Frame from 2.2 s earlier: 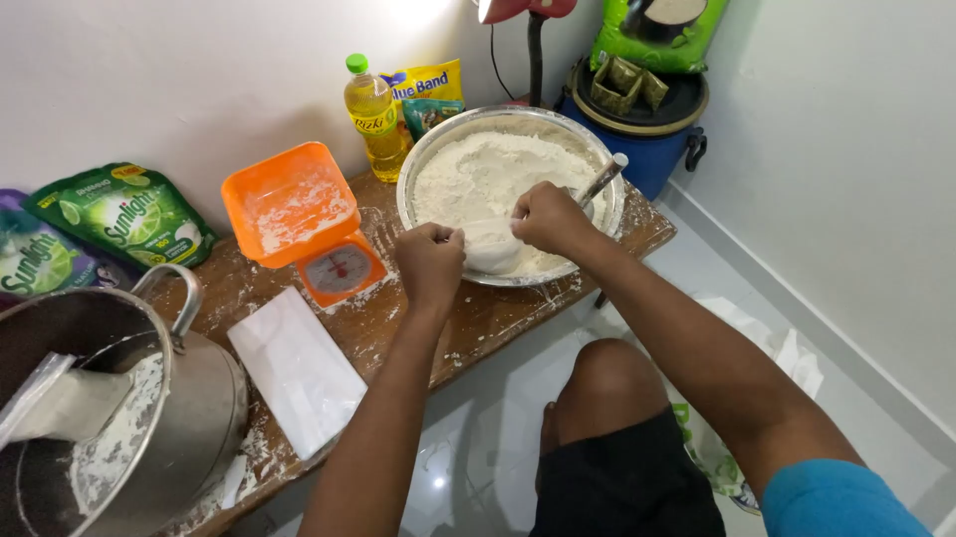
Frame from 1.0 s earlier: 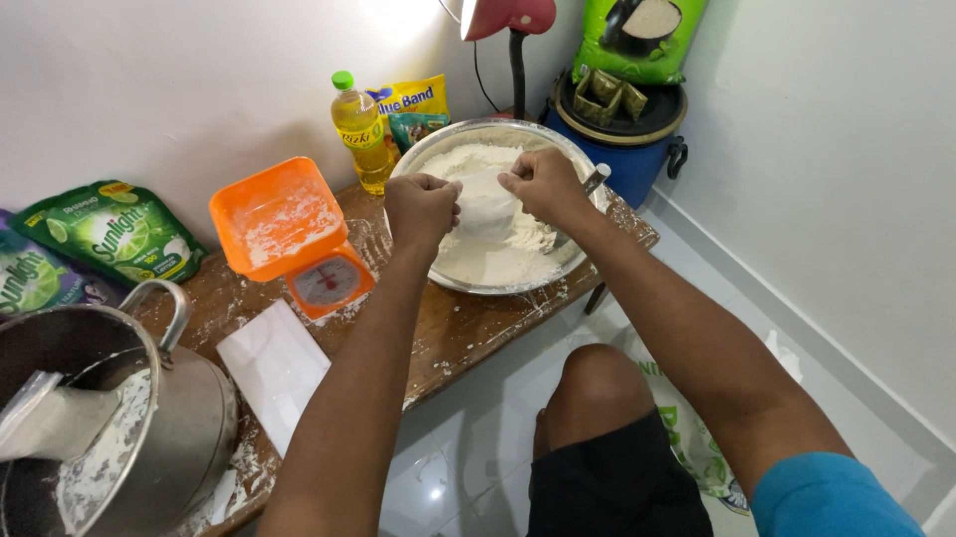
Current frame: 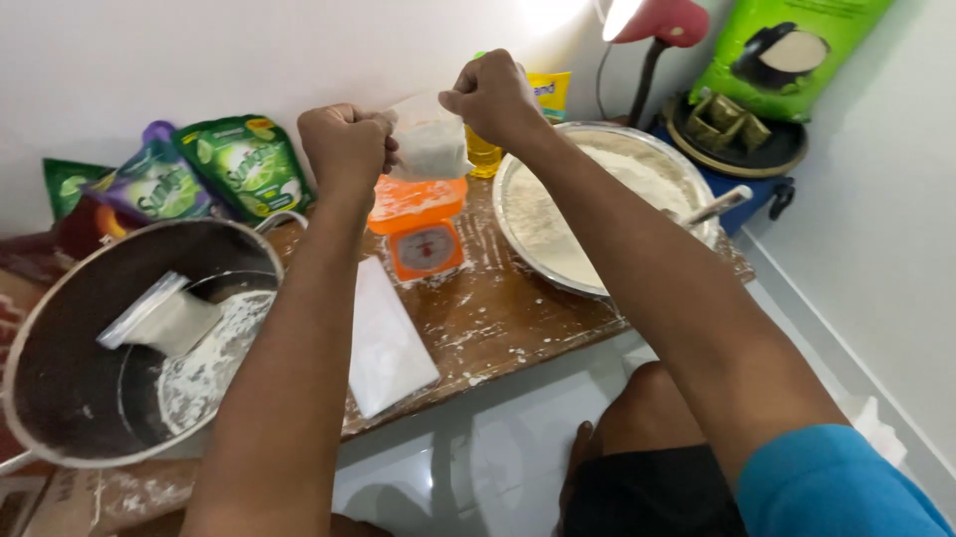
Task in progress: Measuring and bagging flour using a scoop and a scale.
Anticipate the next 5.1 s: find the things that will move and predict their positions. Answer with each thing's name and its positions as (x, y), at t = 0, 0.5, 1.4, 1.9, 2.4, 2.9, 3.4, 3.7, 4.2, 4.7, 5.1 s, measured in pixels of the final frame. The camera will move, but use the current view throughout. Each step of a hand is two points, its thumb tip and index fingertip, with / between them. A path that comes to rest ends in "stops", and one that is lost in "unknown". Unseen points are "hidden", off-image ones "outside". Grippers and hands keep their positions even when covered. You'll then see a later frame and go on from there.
open clear plastic bag of flour: (429, 142) (408, 157) (406, 168) stops
left hand: (391, 114)/(392, 131) (375, 141)/(371, 154) (377, 143)/(374, 161) (378, 223)/(394, 257) (402, 372)/(415, 384) (407, 367)/(422, 393) (409, 369)/(420, 378) (408, 369)/(418, 377) (409, 368)/(420, 376) (410, 370)/(421, 378) (403, 336)/(413, 347)
right hand: (440, 97)/(460, 110) (412, 116)/(430, 128) (411, 125)/(441, 138) (453, 190)/(471, 217) (491, 325)/(515, 348) (485, 341)/(492, 356) (494, 343)/(504, 356) (489, 342)/(500, 355) (486, 343)/(490, 353) (485, 347)/(493, 356) (488, 312)/(490, 313)

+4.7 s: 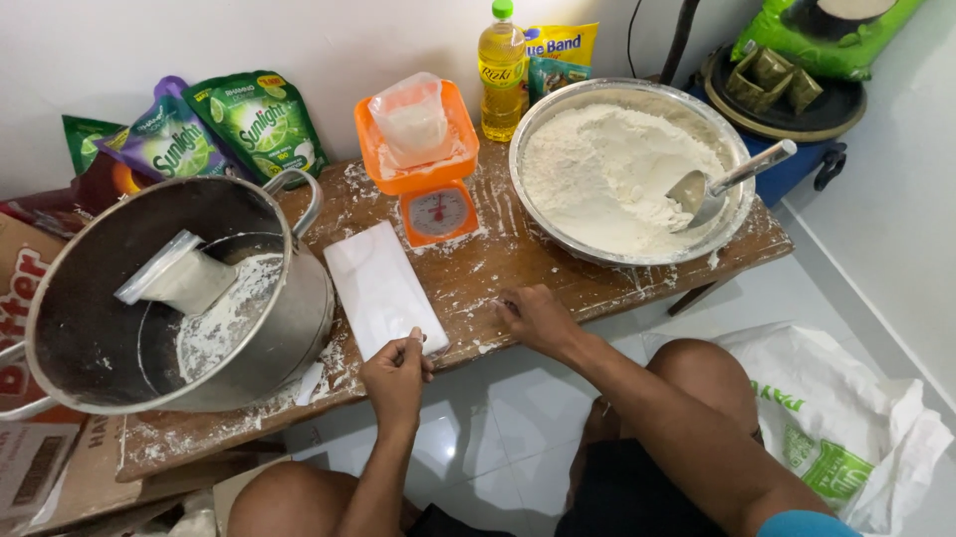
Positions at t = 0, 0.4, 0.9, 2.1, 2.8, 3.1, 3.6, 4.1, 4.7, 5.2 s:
open clear plastic bag of flour: (411, 121) (411, 121) (410, 120) (422, 81) (597, 134) (602, 189) (601, 219) stops
metal scoop: (713, 189) (713, 189) (713, 189) (713, 189) (713, 189) (713, 189) (713, 189) (713, 176) (679, 156) (681, 164)
left hand: (416, 335)/(427, 344) (409, 300)/(419, 311) (359, 115)/(371, 144) (382, 68)/(382, 90) (577, 109)/(579, 128) (579, 168)/(578, 178) (578, 199)/(577, 206) (578, 191)/(579, 199) (581, 189)/(581, 197) (583, 185)/(584, 194)
right hand: (494, 315)/(502, 324) (497, 278)/(499, 279) (456, 70)/(464, 94) (464, 51)/(470, 62) (640, 92)/(642, 127) (643, 159)/(627, 165) (661, 174)/(677, 160) (721, 179)/(741, 176) (682, 153)/(698, 155) (703, 161)/(705, 161)

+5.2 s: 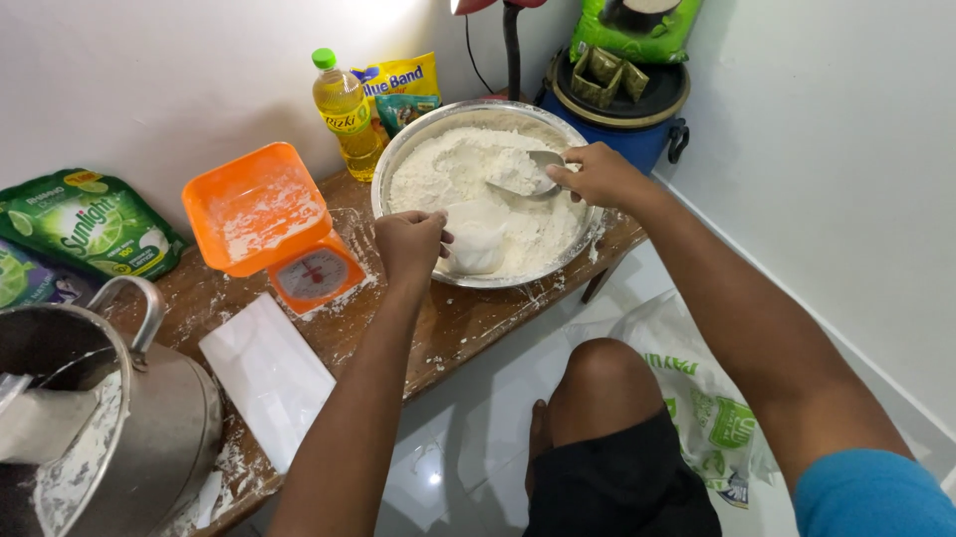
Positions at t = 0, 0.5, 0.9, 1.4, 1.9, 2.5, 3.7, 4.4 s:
open clear plastic bag of flour: (474, 240) (478, 249) (476, 259) (468, 259) (468, 256) (469, 245) (468, 243) (473, 218)
metal scoop: (538, 173) (533, 214) (514, 214) (498, 213) (493, 216) (514, 173) (554, 202) (554, 202)
left hand: (441, 219)/(446, 226) (446, 221)/(453, 228) (453, 224)/(463, 238) (442, 225)/(449, 231) (441, 225)/(448, 230) (437, 225)/(446, 249) (427, 238)/(434, 239) (431, 209)/(435, 207)
right hand: (552, 169)/(556, 167) (547, 193)/(548, 200) (514, 198)/(530, 207) (486, 194)/(501, 185) (480, 187)/(482, 176) (488, 193)/(520, 142) (497, 231)/(492, 235) (502, 188)/(500, 204)

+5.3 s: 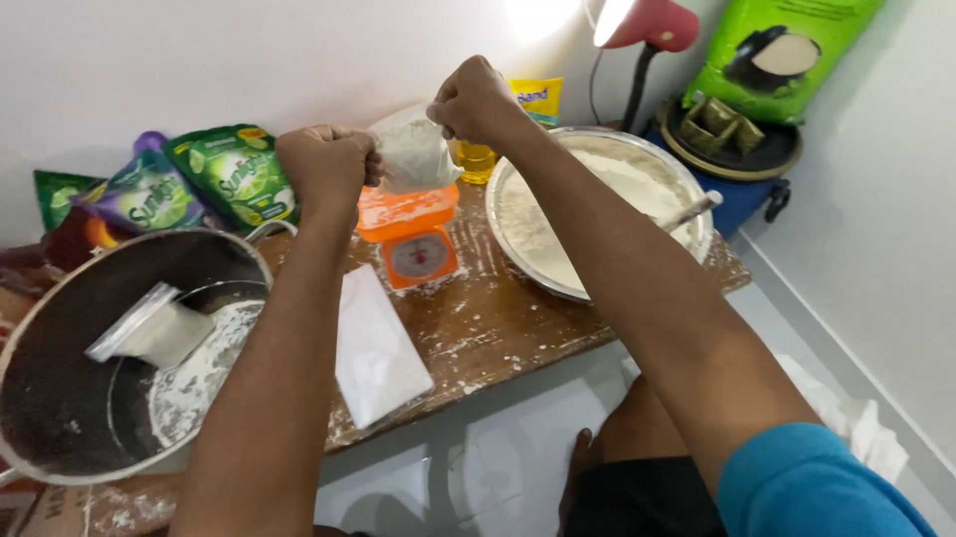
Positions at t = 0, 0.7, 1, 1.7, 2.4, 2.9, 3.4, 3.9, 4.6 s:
open clear plastic bag of flour: (414, 154) (387, 175) stops
left hand: (369, 143)/(375, 148) (345, 174)/(350, 177) (353, 180)/(358, 186) (356, 174)/(362, 186) (355, 166)/(358, 191) (354, 159)/(357, 187) (359, 280)/(376, 302) (383, 376)/(396, 396) (384, 378)/(400, 404)
right hand: (432, 113)/(437, 132) (396, 140)/(403, 153) (404, 151)/(413, 168) (402, 150)/(415, 163) (400, 145)/(417, 161) (398, 132)/(423, 156) (475, 238)/(488, 271) (505, 332)/(508, 351) (502, 346)/(508, 362)

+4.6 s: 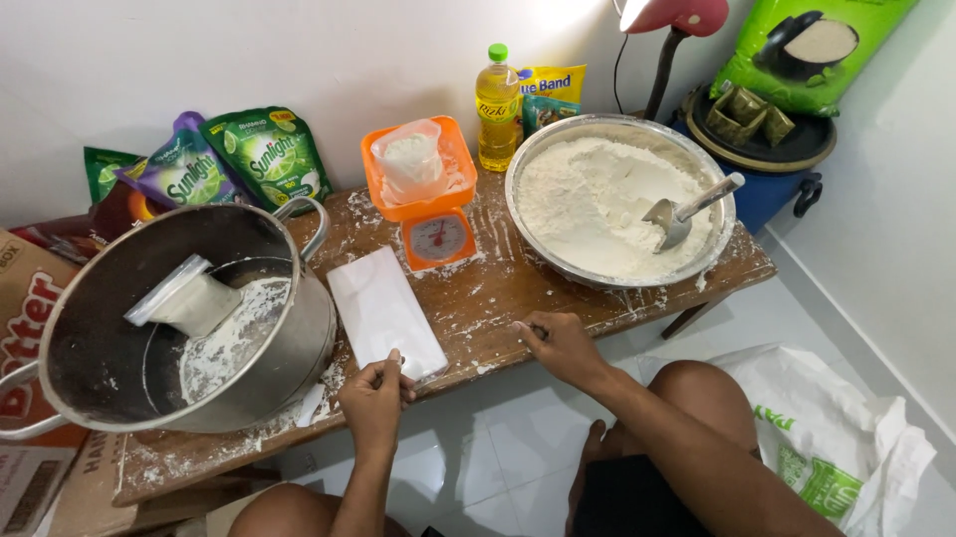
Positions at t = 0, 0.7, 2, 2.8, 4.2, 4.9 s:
open clear plastic bag of flour: (409, 160) (409, 160) (409, 162) (403, 135) (598, 245) (597, 242)
left hand: (397, 354)/(411, 379) (401, 353)/(415, 376) (382, 146)/(375, 160) (361, 128)/(367, 149) (565, 225)/(565, 235) (562, 225)/(563, 233)
right hand: (514, 328)/(520, 345) (511, 333)/(526, 353) (421, 130)/(439, 140) (440, 116)/(438, 125) (634, 195)/(638, 192) (688, 191)/(709, 195)

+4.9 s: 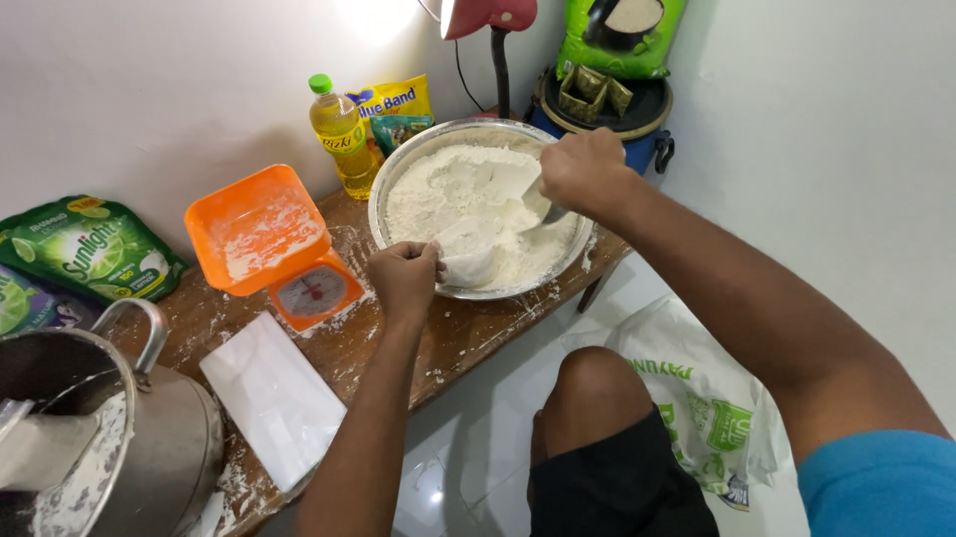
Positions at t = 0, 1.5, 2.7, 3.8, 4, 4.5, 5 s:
metal scoop: (548, 198) (526, 217) (474, 227) (546, 196) stops
left hand: (430, 248)/(434, 256) (443, 231)/(453, 236) (437, 234)/(443, 240) (432, 234)/(435, 239) (434, 243)/(437, 254) (436, 246)/(439, 257) (431, 249)/(435, 250)
right hand: (543, 183)/(564, 182) (540, 193)/(564, 218) (452, 195)/(455, 184) (497, 199)/(508, 211) (495, 228)/(501, 237) (488, 236)/(490, 240) (488, 235)/(493, 237)

